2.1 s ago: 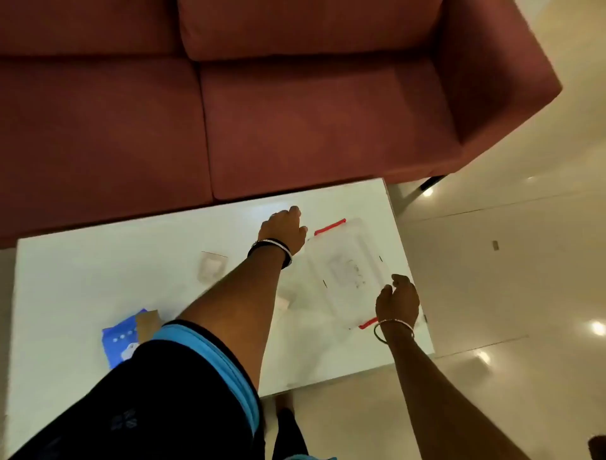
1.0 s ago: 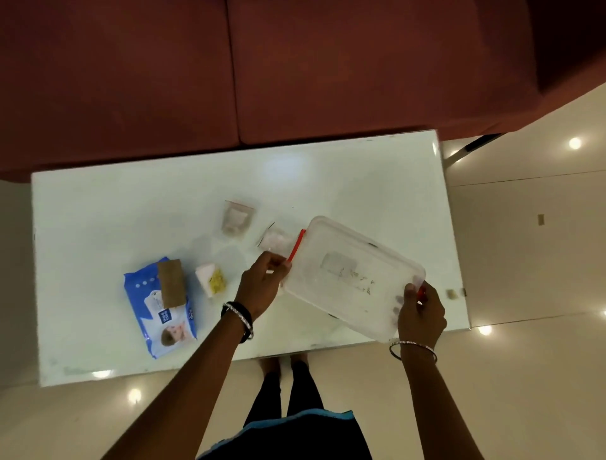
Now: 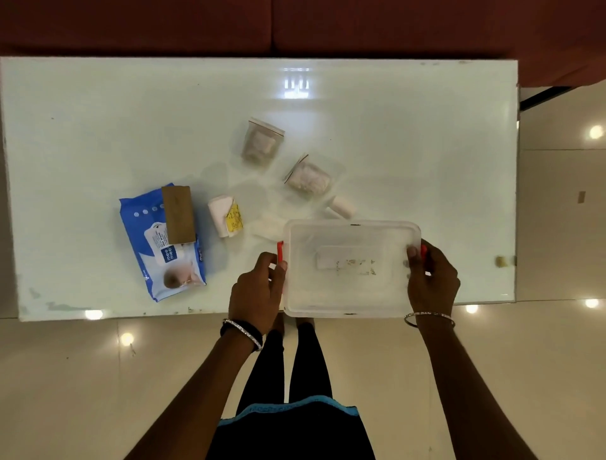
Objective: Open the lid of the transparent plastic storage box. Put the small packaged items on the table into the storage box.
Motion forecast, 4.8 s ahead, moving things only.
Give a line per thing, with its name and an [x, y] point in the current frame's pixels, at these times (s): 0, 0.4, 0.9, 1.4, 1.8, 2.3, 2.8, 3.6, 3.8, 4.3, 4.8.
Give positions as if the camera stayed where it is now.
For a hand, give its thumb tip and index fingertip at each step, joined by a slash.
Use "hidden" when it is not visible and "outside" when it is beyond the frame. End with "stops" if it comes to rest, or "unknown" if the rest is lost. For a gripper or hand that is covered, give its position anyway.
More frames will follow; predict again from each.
clear plastic lid: [352, 267] [352, 268] [351, 271] [351, 270] [351, 270] [353, 277] [520, 244] [450, 179] stops
zip bag with white contents: [309, 177] [309, 177] [309, 177] [309, 177] [309, 177] [309, 177] [309, 177] [309, 177] [309, 177] [309, 177] [305, 159]
left hand: [282, 260]/[276, 257] [268, 262]/[274, 260] [273, 262]/[283, 264] [277, 260]/[289, 269] [277, 258]/[286, 270] [274, 262]/[286, 269] [274, 264]/[291, 263] [273, 264]/[283, 264] [268, 253]/[276, 255] [203, 220]/[201, 222] [226, 215]/[208, 216]
right hand: [416, 247]/[416, 241] [418, 249]/[415, 241] [419, 256]/[411, 268] [270, 281]/[283, 241] [273, 284]/[283, 253] [294, 330]/[310, 263] [537, 281]/[540, 267] [469, 257]/[453, 243] [466, 242]/[452, 229] [308, 171]/[323, 152] [293, 169]/[313, 158]

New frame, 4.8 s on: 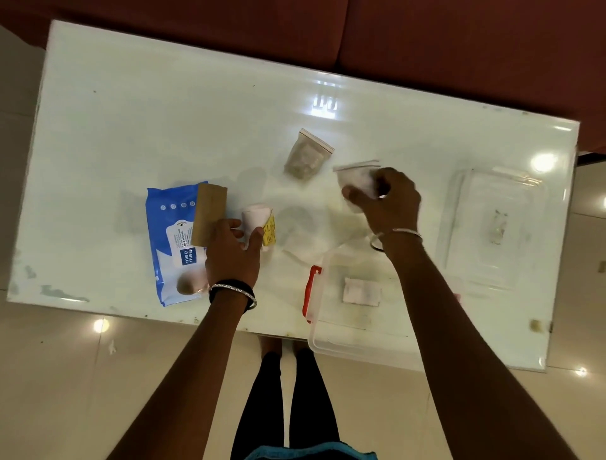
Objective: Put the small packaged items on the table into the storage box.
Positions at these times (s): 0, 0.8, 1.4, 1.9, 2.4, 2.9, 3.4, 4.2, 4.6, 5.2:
zip bag with white contents: [359, 182] [344, 281] [344, 275] stops
zip bag with beige contents: [309, 156] [309, 156] [309, 156] [309, 156] [309, 156] [309, 156] [304, 154] [433, 304] [413, 293] [407, 283]
white roll with yellow label: [259, 224] [261, 221] [332, 297] [379, 295] [371, 284] stops
brown bandage roll: [209, 215] [209, 215] [209, 215] [209, 215] [209, 215] [209, 215] [210, 206] [265, 246] [328, 293] [353, 304]
left hand: [260, 226]/[240, 223] [277, 228]/[252, 224] [344, 320]/[326, 284] [323, 301]/[314, 278] [317, 290]/[314, 279] [247, 218]/[252, 212] [214, 217]/[215, 210] [283, 255]/[264, 237] [344, 308]/[326, 280] [358, 322]/[350, 283]
right hand: [344, 190]/[365, 182] [333, 277]/[354, 276] [331, 296]/[335, 278] [372, 277]/[388, 285] [362, 268]/[390, 275] [322, 153]/[327, 158] [288, 154]/[307, 162] [424, 302]/[430, 299] [407, 296]/[417, 302] [406, 278]/[414, 277]

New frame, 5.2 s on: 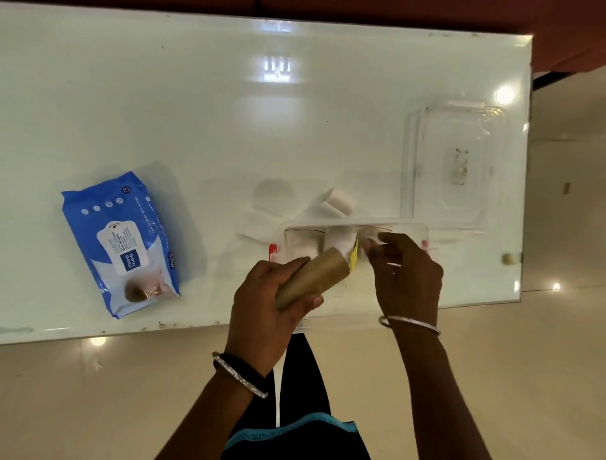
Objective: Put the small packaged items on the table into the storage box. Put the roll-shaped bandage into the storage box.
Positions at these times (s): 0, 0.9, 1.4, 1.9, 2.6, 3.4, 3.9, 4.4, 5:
white gauze roll: [338, 202] [338, 202] [338, 202] [341, 202] [345, 68] [316, 110] [300, 132] [287, 150] [278, 174]
left hand: [322, 296]/[309, 256] [283, 288]/[270, 270] [275, 190]/[278, 183] [330, 199]/[315, 199] [303, 218]/[304, 210] [286, 93]/[310, 92] [258, 112]/[291, 118] [280, 167]/[282, 134] [260, 179]/[269, 151]
right hand: [368, 239]/[378, 236] [329, 277]/[350, 284] [361, 181]/[362, 177] [334, 205]/[343, 194] [333, 75]/[347, 62] [315, 120]/[327, 91] [317, 141]/[314, 109] [316, 146]/[310, 131] [289, 176]/[287, 156]

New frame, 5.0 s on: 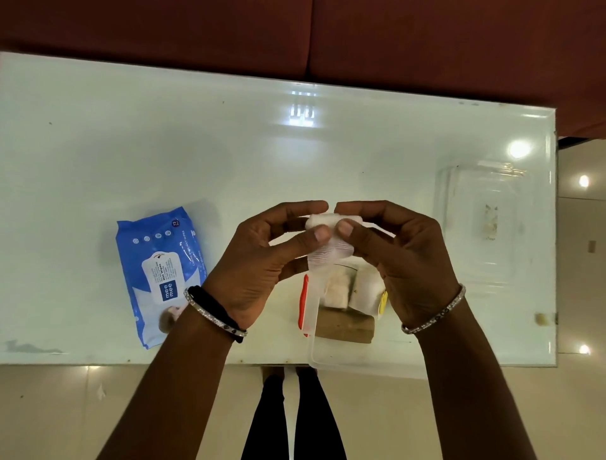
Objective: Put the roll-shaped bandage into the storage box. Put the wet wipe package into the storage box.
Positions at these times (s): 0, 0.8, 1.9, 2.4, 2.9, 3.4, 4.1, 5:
white gauze roll: [333, 225] [312, 243] [332, 258] [340, 269] [371, 298] [400, 327] hidden hidden
left hand: [322, 231]/[326, 204] [298, 228]/[315, 229] [321, 266]/[324, 238] [330, 266]/[334, 254] [355, 309]/[355, 265] [326, 299]/[318, 287] [288, 288]/[286, 280] [164, 334]/[169, 333]
right hand: [346, 228]/[342, 209] [332, 248]/[330, 228] [355, 251]/[339, 239] [353, 280]/[351, 249] [377, 306]/[368, 275] [387, 336]/[406, 326] [400, 304]/[391, 297] [151, 242]/[160, 208]

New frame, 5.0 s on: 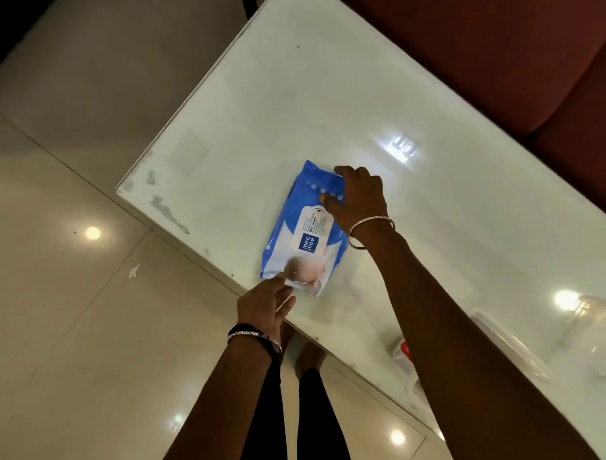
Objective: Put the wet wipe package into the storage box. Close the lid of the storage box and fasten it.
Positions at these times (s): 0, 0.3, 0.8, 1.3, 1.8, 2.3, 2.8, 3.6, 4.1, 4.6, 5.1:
clear plastic lid: [585, 356] [585, 356] [585, 356] [585, 356] [585, 356] [585, 356] [585, 356] [585, 356] [584, 366] outside [540, 392]
blue wet wipes package: [308, 230] [303, 241] [353, 259] [505, 360] [491, 395] [467, 380] [476, 375] [479, 381] stops
left hand: [287, 276]/[287, 278] [289, 265]/[285, 256] [320, 266]/[319, 260] [464, 332]/[458, 331] [481, 358]/[463, 352] [467, 417]/[485, 379] [468, 393]/[488, 369] outside outside outside [537, 337]/[596, 316]
right hand: [322, 194]/[339, 170] [331, 213]/[348, 219] [399, 267]/[417, 274] [558, 397]/[550, 379] [517, 415]/[507, 409] [510, 412]/[497, 411] [503, 397]/[532, 390] outside [587, 429]/[604, 453] outside outside

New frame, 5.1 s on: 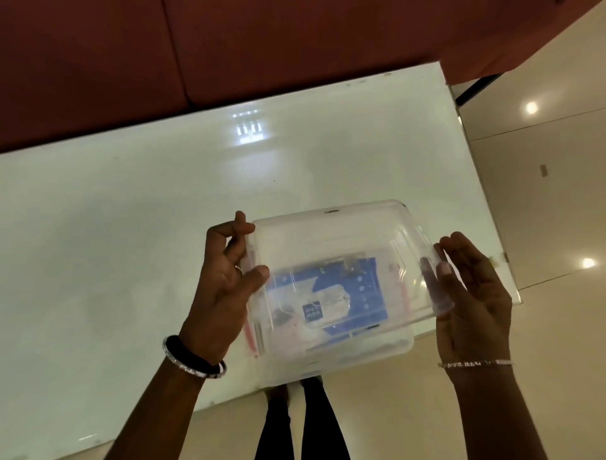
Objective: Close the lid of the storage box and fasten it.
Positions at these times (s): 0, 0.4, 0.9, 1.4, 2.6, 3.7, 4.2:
clear plastic box with red handles: [329, 322] [329, 322] [329, 322] [329, 322] [326, 315] [260, 276] [219, 239]
clear plastic lid: [343, 280] [333, 320] [330, 312] [328, 311] [327, 311] [260, 273] [218, 237]
blue wet wipes package: [324, 304] [324, 304] [324, 304] [324, 304] [320, 308] [259, 273] [220, 241]
left hand: [265, 271]/[253, 231] [263, 314]/[261, 281] [264, 316]/[238, 278] [255, 318]/[242, 317] [256, 318]/[235, 302] [176, 285]/[159, 274] [129, 245]/[115, 235]
right hand: [441, 268]/[448, 243] [411, 318]/[432, 286] [400, 316]/[414, 291] [391, 310]/[402, 294] [396, 322]/[382, 296] [340, 264]/[348, 240] [291, 228]/[299, 207]

